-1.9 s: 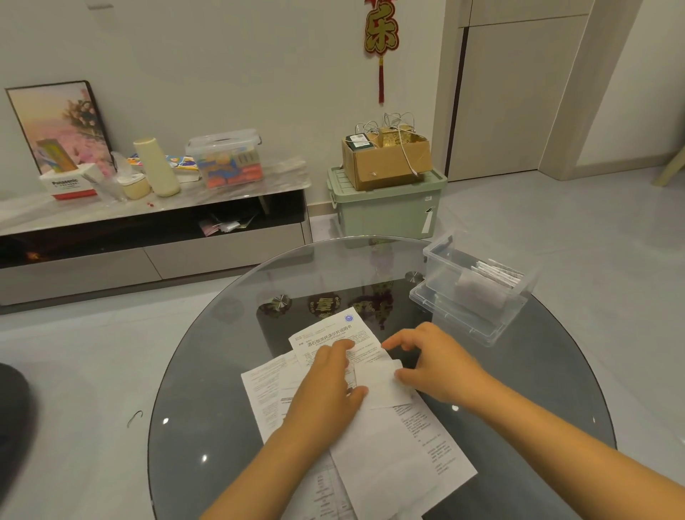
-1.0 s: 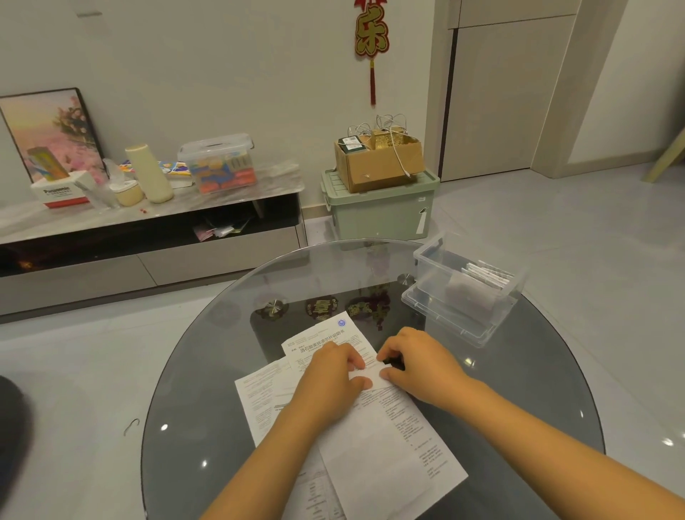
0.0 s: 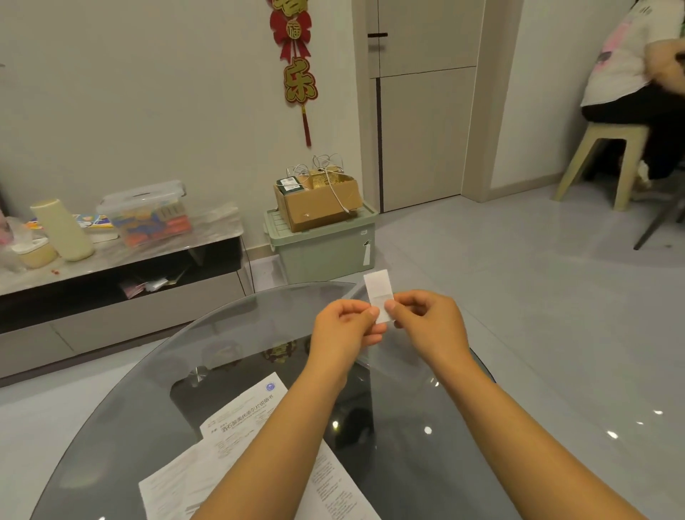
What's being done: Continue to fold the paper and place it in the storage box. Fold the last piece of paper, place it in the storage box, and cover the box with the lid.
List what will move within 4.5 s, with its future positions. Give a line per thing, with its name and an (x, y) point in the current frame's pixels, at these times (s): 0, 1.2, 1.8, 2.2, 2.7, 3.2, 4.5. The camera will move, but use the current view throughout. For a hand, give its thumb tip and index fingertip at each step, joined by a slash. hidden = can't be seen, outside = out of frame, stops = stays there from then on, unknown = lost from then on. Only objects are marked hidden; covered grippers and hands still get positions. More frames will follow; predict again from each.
white leaflet with blank back: (311, 506) (311, 506) (311, 506) (311, 506) (311, 506) (311, 506) outside
left hand: (372, 310)/(371, 309) (413, 305)/(426, 301) (418, 307)/(441, 298) (423, 307)/(442, 303) (412, 300)/(424, 290) (366, 337)/(382, 317) outside
right hand: (389, 300)/(388, 300) (438, 296)/(433, 297) (448, 296)/(435, 296) (448, 296)/(436, 294) (444, 292)/(435, 291) (400, 329)/(391, 317) outside

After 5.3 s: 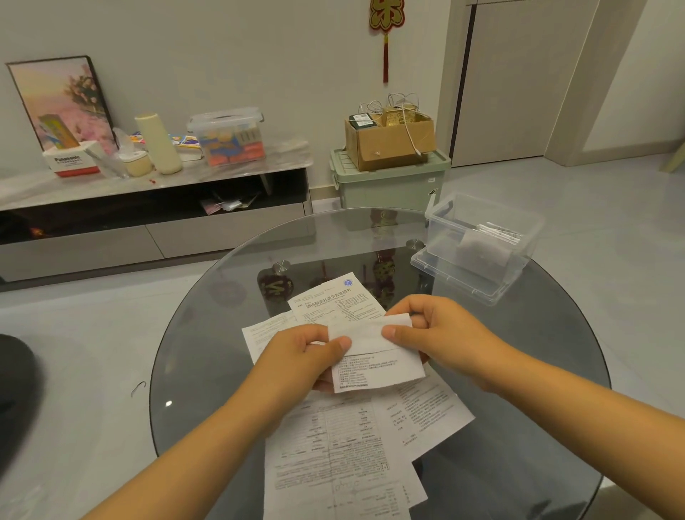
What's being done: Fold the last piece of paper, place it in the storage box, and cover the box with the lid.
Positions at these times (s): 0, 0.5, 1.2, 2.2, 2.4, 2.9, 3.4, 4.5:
white leaflet with blank back: (374, 354) (367, 334) (361, 351) (416, 281) (437, 250) (486, 208) (517, 210) (516, 229)
left hand: (350, 339)/(354, 354) (330, 341)/(357, 330) (358, 326)/(358, 325) (411, 278)/(416, 266) (429, 251)/(442, 239) (483, 223)/(488, 206) (507, 221)/(507, 230) (504, 221)/(517, 219)
right hand: (379, 328)/(380, 326) (398, 325)/(374, 327) (364, 349)/(362, 347) (431, 251)/(423, 267) (449, 238)/(442, 244) (497, 207)/(494, 194) (527, 204)/(516, 196) (538, 220)/(535, 223)

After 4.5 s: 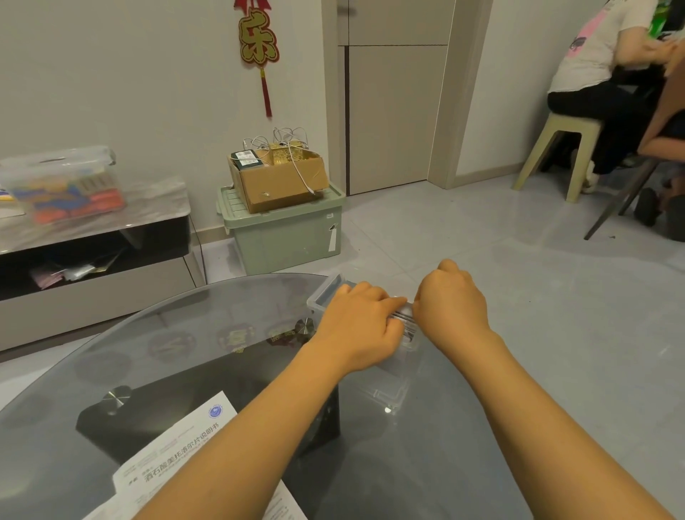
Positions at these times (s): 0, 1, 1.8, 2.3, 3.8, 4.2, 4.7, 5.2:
left hand: (394, 312)/(410, 293) (389, 309)/(402, 319) (400, 311)/(397, 318) (394, 314)/(402, 303) outside/(269, 497) outside outside outside
right hand: (430, 295)/(428, 302) (414, 291)/(407, 293) (419, 296)/(421, 299) (427, 302)/(419, 299) (319, 510)/(304, 490) outside outside outside

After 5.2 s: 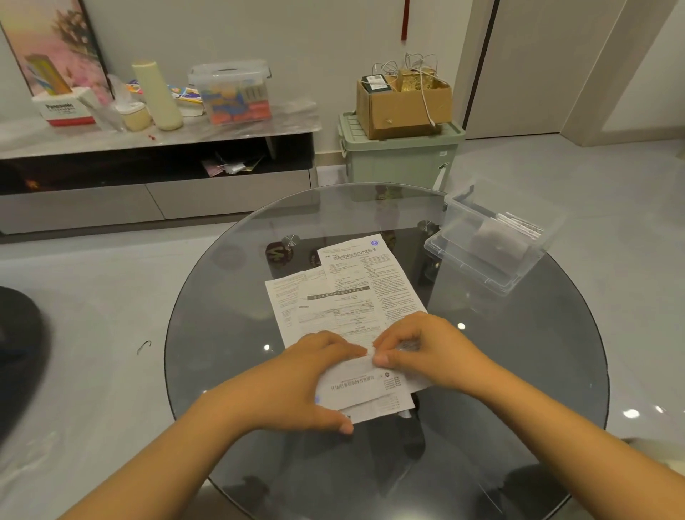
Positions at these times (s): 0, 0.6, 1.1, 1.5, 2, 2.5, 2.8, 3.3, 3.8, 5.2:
long printed leaflet with blue mark: (351, 370) (353, 340) (362, 331) (359, 320) (354, 332) (355, 341) (358, 354) (362, 332) (356, 327) (503, 199)
left hand: (359, 424)/(373, 344) (340, 326)/(348, 333) (351, 328)/(350, 295) (358, 344)/(370, 327) (334, 327)/(330, 320) (336, 347)/(352, 323) (347, 364)/(358, 337) (358, 331)/(355, 326) (354, 329)/(355, 305) (481, 192)/(488, 196)
right hand: (369, 358)/(371, 360) (385, 287)/(370, 329) (378, 336)/(395, 311) (373, 335)/(384, 315) (369, 328)/(372, 319) (365, 323)/(360, 309) (353, 372)/(351, 332) (366, 319)/(364, 313) (360, 326)/(353, 300) (509, 204)/(507, 204)

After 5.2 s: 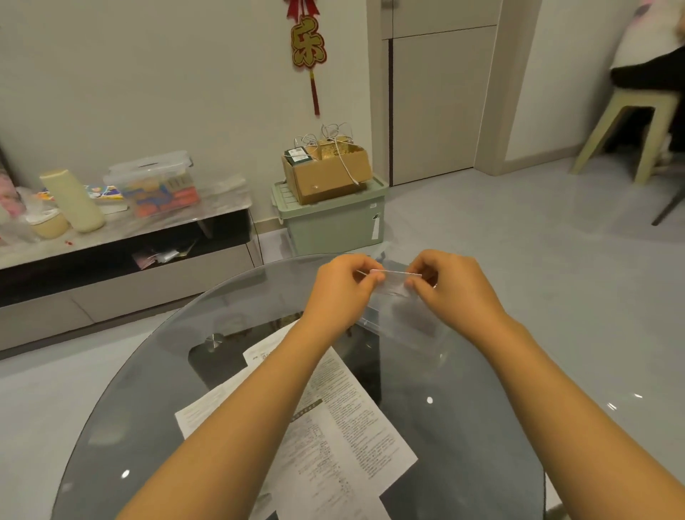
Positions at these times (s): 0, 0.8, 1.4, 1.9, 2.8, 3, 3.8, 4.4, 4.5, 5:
long printed leaflet with blue mark: (394, 281) (435, 265) (434, 266) (438, 276) hidden hidden hidden hidden hidden hidden
narrow printed leaflet with dark stripe: (321, 472) (321, 472) (321, 472) (321, 472) (321, 472) (321, 472) (321, 472) (319, 461) (313, 453) (306, 423)
left hand: (380, 270)/(387, 273) (432, 281)/(436, 277) (429, 284)/(430, 288) (430, 281)/(436, 281) (431, 284)/(451, 282) (432, 282)/(449, 276) (347, 423)/(354, 399) outside/(330, 430) outside/(333, 440) (300, 430)/(302, 414)
right hand: (408, 277)/(407, 276) (454, 260)/(448, 260) (462, 262)/(454, 263) (452, 269)/(446, 266) (463, 275)/(465, 286) (459, 267)/(457, 271) (366, 407)/(356, 392) outside/(322, 472) (342, 515)/(326, 476) (324, 416)/(346, 433)

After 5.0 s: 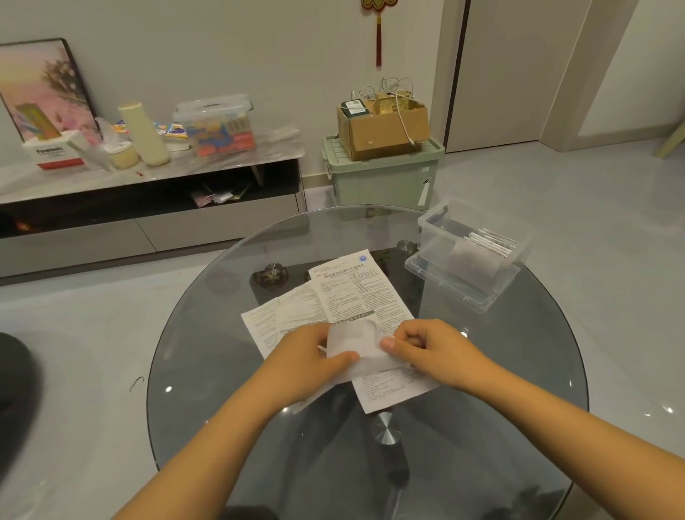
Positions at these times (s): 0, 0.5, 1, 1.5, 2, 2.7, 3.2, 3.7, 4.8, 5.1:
narrow printed leaflet with dark stripe: (359, 345) (364, 347) (372, 354) (383, 348) (374, 329) (401, 269) (502, 196) (506, 221) hidden hidden
left hand: (356, 348)/(357, 336) (363, 346)/(355, 312) (358, 344)/(359, 326) (391, 372)/(383, 340) (368, 332)/(368, 342) (387, 260)/(386, 258) (468, 201)/(478, 204) (500, 231)/(497, 238) (503, 233)/(513, 233) (484, 226)/(492, 219)
right hand: (378, 340)/(398, 357) (381, 339)/(380, 316) (380, 319)/(397, 355) (397, 338)/(401, 362) (380, 308)/(379, 311) (420, 264)/(412, 271) (515, 196)/(513, 195) (520, 214)/(510, 212) (527, 229)/(512, 213) (507, 233)/(502, 215)

